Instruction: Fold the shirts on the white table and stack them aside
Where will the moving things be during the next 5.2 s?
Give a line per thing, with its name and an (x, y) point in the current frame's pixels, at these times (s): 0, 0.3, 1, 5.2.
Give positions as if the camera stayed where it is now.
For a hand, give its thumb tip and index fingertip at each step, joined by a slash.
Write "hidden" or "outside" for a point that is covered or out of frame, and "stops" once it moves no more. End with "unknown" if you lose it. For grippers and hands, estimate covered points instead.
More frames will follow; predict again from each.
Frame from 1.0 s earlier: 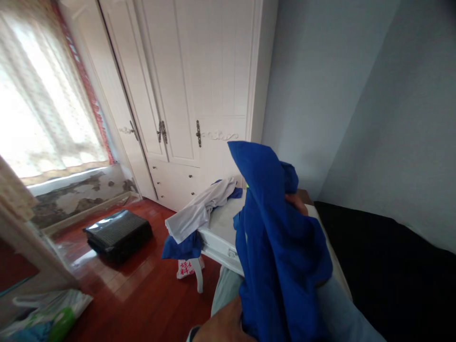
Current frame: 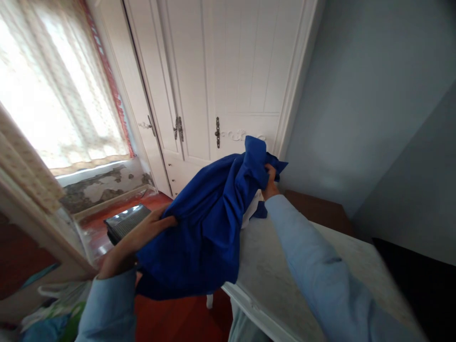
blue work jacket with reflective stripe: (207, 223) (216, 244) stops
black shirt: (420, 285) (420, 285) (420, 285) outside
left hand: (181, 223)/(186, 214) (196, 231)/(198, 221) (292, 291)/(293, 265) outside

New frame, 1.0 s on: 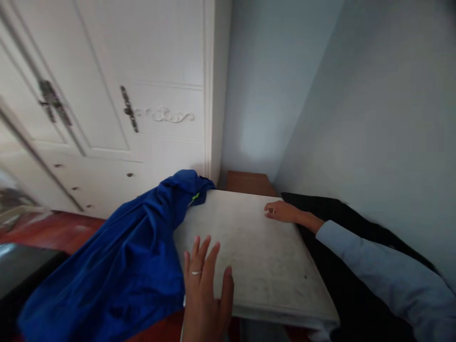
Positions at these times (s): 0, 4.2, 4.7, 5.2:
black shirt: (356, 280) outside outside outside
left hand: (223, 270)/(221, 245) (304, 341)/(277, 297) unknown

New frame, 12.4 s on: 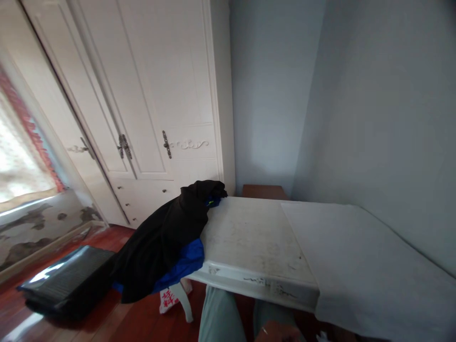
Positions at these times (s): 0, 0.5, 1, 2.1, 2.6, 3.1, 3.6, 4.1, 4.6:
white shirt: (360, 261) (360, 261) (372, 275) hidden (273, 339) outside outside outside outside

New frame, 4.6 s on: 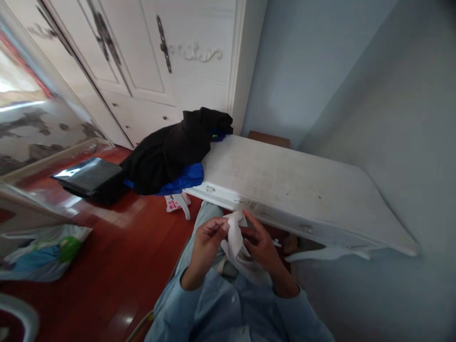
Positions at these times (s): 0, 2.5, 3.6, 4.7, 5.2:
white shirt: (237, 247) (158, 116) (167, 156) stops
left hand: (232, 227)/(233, 229) (71, 156)/(71, 162) (259, 231)/(258, 233) (239, 234)/(237, 236) (257, 247)/(250, 255)
right hand: (238, 244)/(240, 213) (241, 34)/(241, 21) (266, 222)/(260, 222) (251, 242)/(251, 241) (252, 245)/(251, 239)

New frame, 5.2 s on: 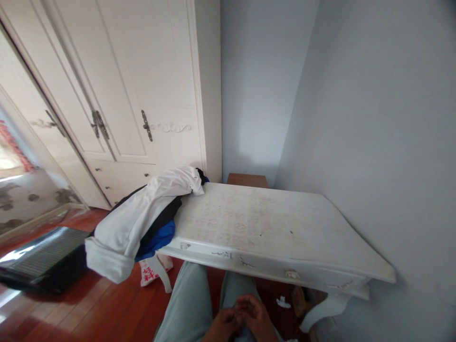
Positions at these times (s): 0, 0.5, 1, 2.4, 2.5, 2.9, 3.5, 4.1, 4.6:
left hand: (243, 313)/(240, 329) (241, 309)/(235, 320) (241, 317)/(236, 325) (238, 308)/(237, 321) (237, 306)/(238, 322) (237, 307)/(238, 320) (234, 301)/(234, 308) (235, 302)/(237, 309) (237, 300)/(234, 311)
right hand: (239, 313)/(238, 303) (242, 310)/(240, 297) (242, 309)/(241, 295) (247, 310)/(245, 289) (247, 311)/(245, 289) (248, 309)/(245, 288) stops

